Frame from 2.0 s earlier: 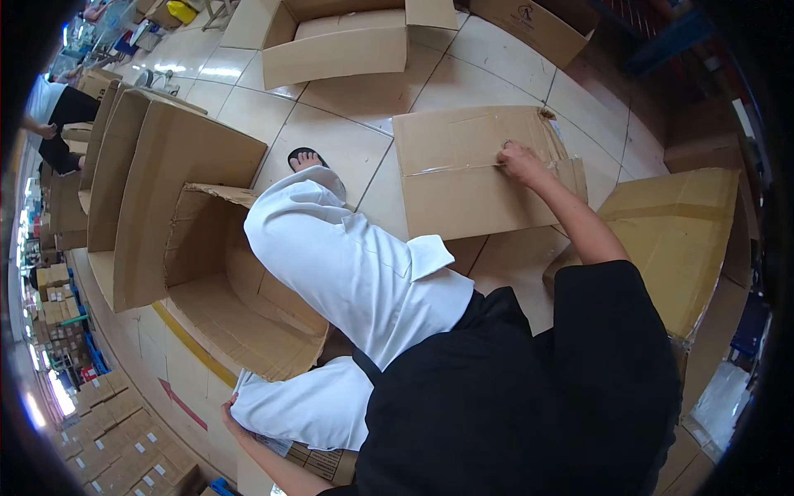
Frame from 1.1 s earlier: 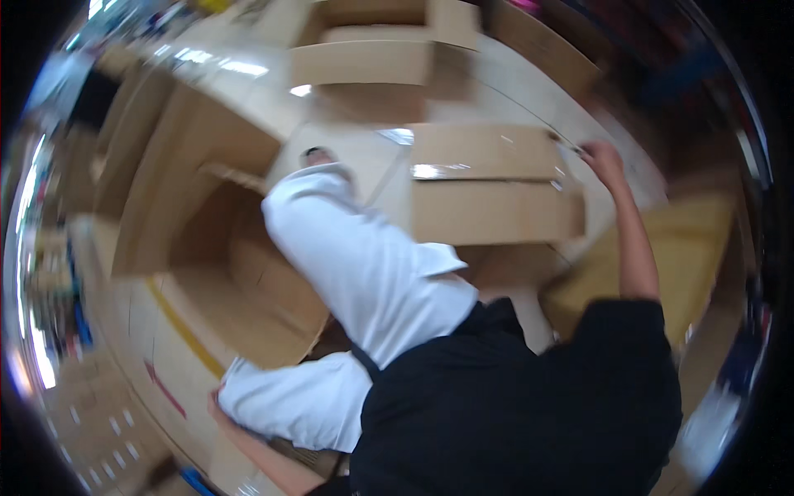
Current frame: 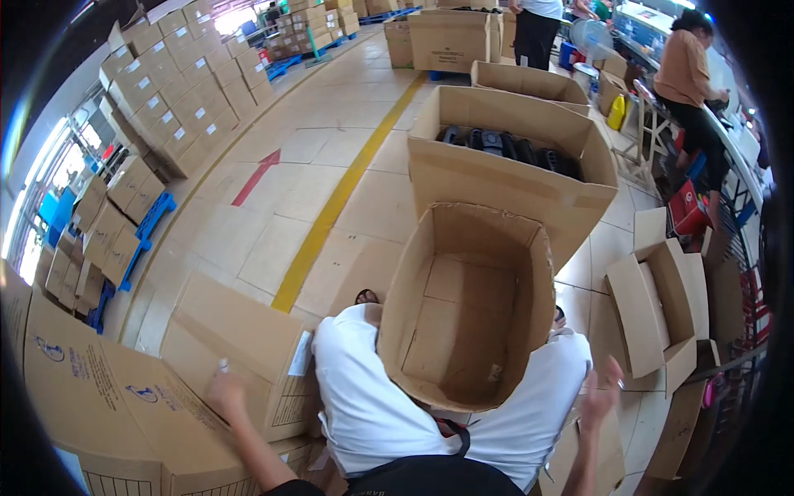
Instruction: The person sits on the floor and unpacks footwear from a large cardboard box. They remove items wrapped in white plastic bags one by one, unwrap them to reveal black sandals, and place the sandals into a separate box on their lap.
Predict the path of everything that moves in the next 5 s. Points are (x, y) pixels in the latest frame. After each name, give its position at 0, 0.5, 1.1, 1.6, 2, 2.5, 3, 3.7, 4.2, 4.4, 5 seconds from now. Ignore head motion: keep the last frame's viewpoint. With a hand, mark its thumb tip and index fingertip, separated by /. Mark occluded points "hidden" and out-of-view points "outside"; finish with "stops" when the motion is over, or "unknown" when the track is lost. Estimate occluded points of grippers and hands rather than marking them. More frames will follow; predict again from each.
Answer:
cardboard box of wrapped footwear: (583, 453) (583, 453) (575, 450) (579, 447) (599, 442) (653, 411) (660, 405) (650, 397) (634, 443) (617, 455) (635, 441)
left hand: (233, 374)/(227, 375) (265, 335)/(238, 302) outside outside (352, 311)/(339, 295) (306, 311)/(301, 306) (304, 297)/(302, 297) (309, 297)/(308, 297) (324, 298)/(320, 299) (324, 302)/(321, 301) unknown
right hand: (593, 381)/(608, 367) (592, 463)/(601, 470) (594, 440)/(606, 446) (603, 420)/(617, 425) (605, 424)/(618, 430) (629, 451)/(645, 453) (659, 433)/(652, 441) (643, 413)/(653, 419) (551, 482)/(584, 462) outside/(545, 490) (565, 483)/(576, 474)

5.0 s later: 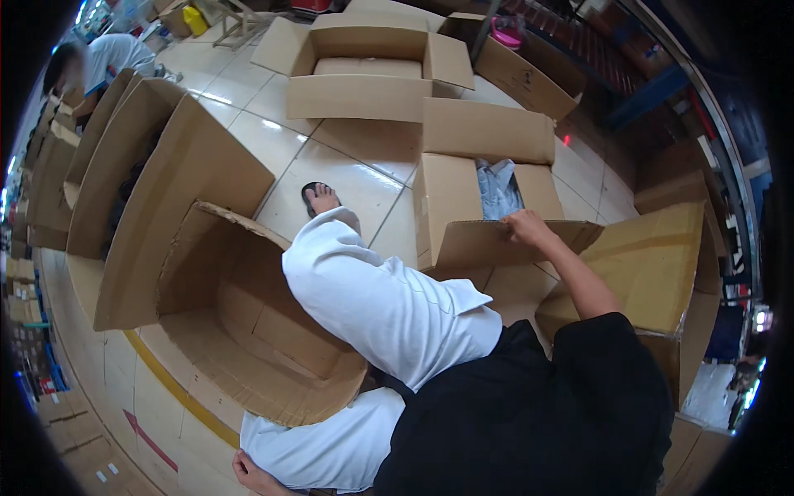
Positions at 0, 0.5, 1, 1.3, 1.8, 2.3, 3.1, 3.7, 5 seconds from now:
cardboard box of wrapped footwear: (490, 196) (490, 180) (485, 189) (489, 187) (499, 198) (486, 185) (481, 171) (467, 167) (482, 191)
right hand: (508, 239)/(503, 224) (480, 220)/(465, 194) (454, 263)/(454, 237) (524, 223)/(538, 204) (593, 218)/(599, 208) (514, 180)/(517, 162) (455, 113)/(453, 114) (374, 162)/(380, 147) (517, 208)/(555, 210)

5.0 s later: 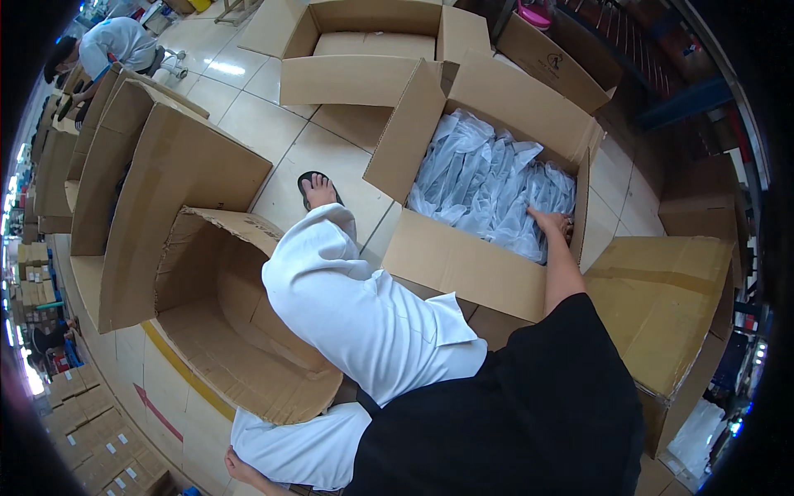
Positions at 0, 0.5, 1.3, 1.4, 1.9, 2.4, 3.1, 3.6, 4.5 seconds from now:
right hand: (527, 211)/(570, 216) (531, 213)/(564, 214) (530, 213)/(574, 205) (531, 214)/(572, 201) (534, 212)/(574, 203) (526, 214)/(571, 206) (526, 212)/(573, 202) (525, 210)/(563, 194) (528, 211)/(558, 195)

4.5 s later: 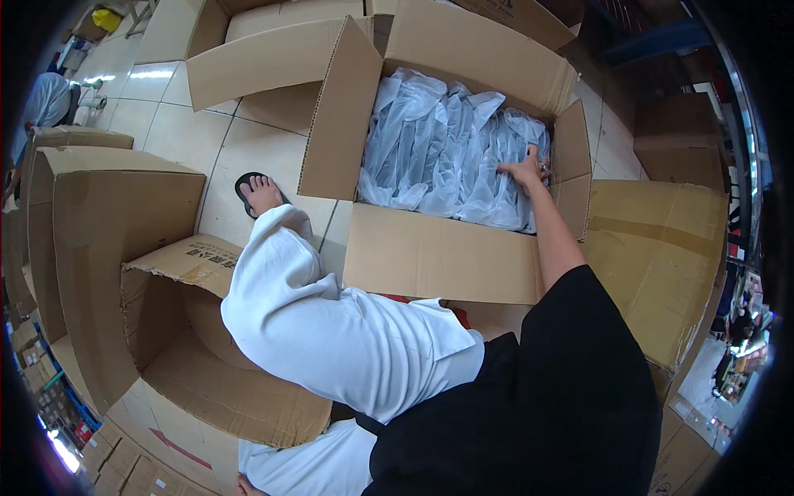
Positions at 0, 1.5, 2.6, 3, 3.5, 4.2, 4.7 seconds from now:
bundle of plastic-wrapped sandals: (519, 167) (511, 169) (545, 152) (278, 421) (291, 399) (302, 444) (311, 405)
bunch of white plastic bags: hidden hidden hidden hidden hidden (217, 487) (118, 409)
right hand: (497, 169)/(528, 146) (492, 172)/(522, 165) (587, 113)/(547, 102) (233, 442)/(232, 402) (269, 425)/(285, 377) (207, 491)/(195, 492) unknown

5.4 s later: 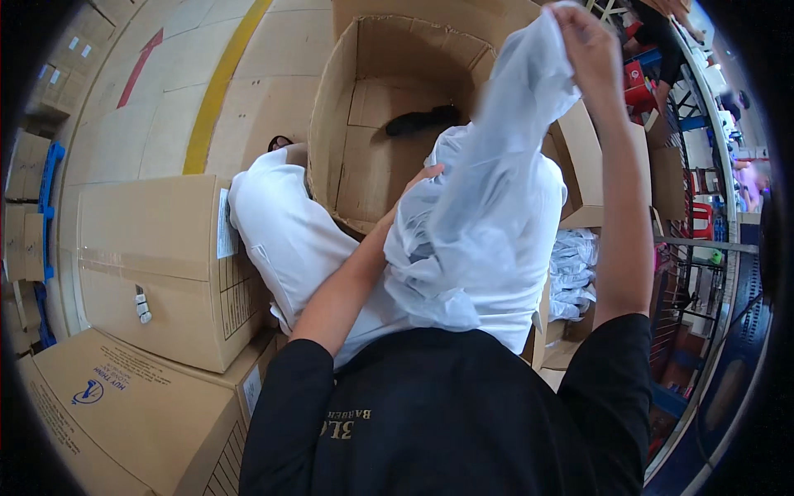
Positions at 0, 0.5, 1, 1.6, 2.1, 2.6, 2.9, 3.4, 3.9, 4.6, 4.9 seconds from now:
bundle of plastic-wrapped sandals: (440, 248) (435, 229) (431, 248) (438, 230) (432, 195) (431, 202) (417, 193) (427, 213) (434, 223) (432, 175) (454, 148)
bunch of white plastic bags: (527, 93) (546, 70) (474, 144) (519, 99) (524, 79) (421, 96) (494, 70) (541, 62) (499, 125) (471, 108) (508, 79)
left hand: (438, 167)/(463, 187) (429, 163)/(452, 179) (429, 156)/(456, 171) (447, 171)/(456, 166) (433, 174)/(409, 130) (425, 164)/(418, 135) (408, 151)/(395, 136) (400, 164)/(403, 162) (425, 177)/(429, 172) (435, 146)/(409, 66) (423, 92)/(383, 39)
right hand: (552, 17)/(550, 13) outside (439, 218)/(428, 215) (535, 42)/(535, 44) (574, 28)/(559, 25) (457, 94)/(452, 87) (542, 37)/(541, 31) outside/(600, 11) (500, 147)/(506, 140) (460, 88)/(462, 86) (539, 18)/(545, 27)

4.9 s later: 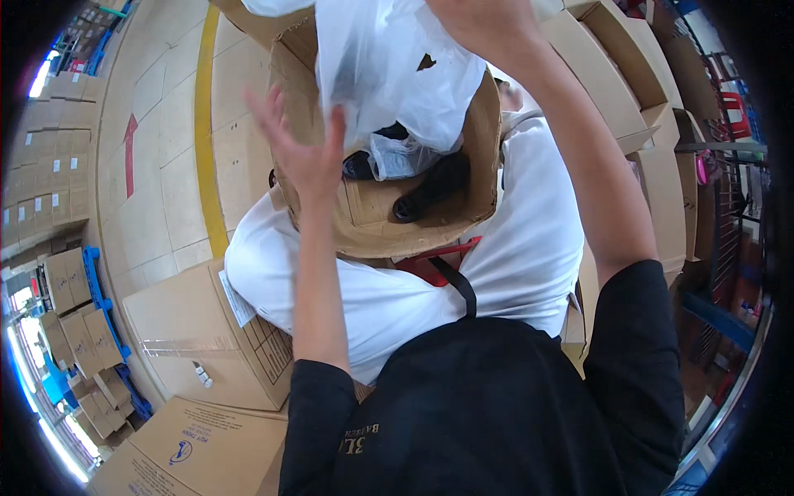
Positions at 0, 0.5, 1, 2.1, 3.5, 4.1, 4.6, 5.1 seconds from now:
bundle of plastic-wrapped sandals: (399, 155) (380, 169) hidden (373, 153) hidden hidden hidden hidden
bunch of white plastic bags: (397, 62) (451, 6) outside (470, 6) (426, 97) (369, 155) (433, 149) (467, 188)
left hand: (337, 110)/(261, 87) (427, 166)/(424, 155) unknown
right hand: outside outside outside outside/(522, 6) (359, 129)/(368, 119) (349, 116)/(365, 108) (481, 62)/(479, 88) (462, 195)/(434, 152)

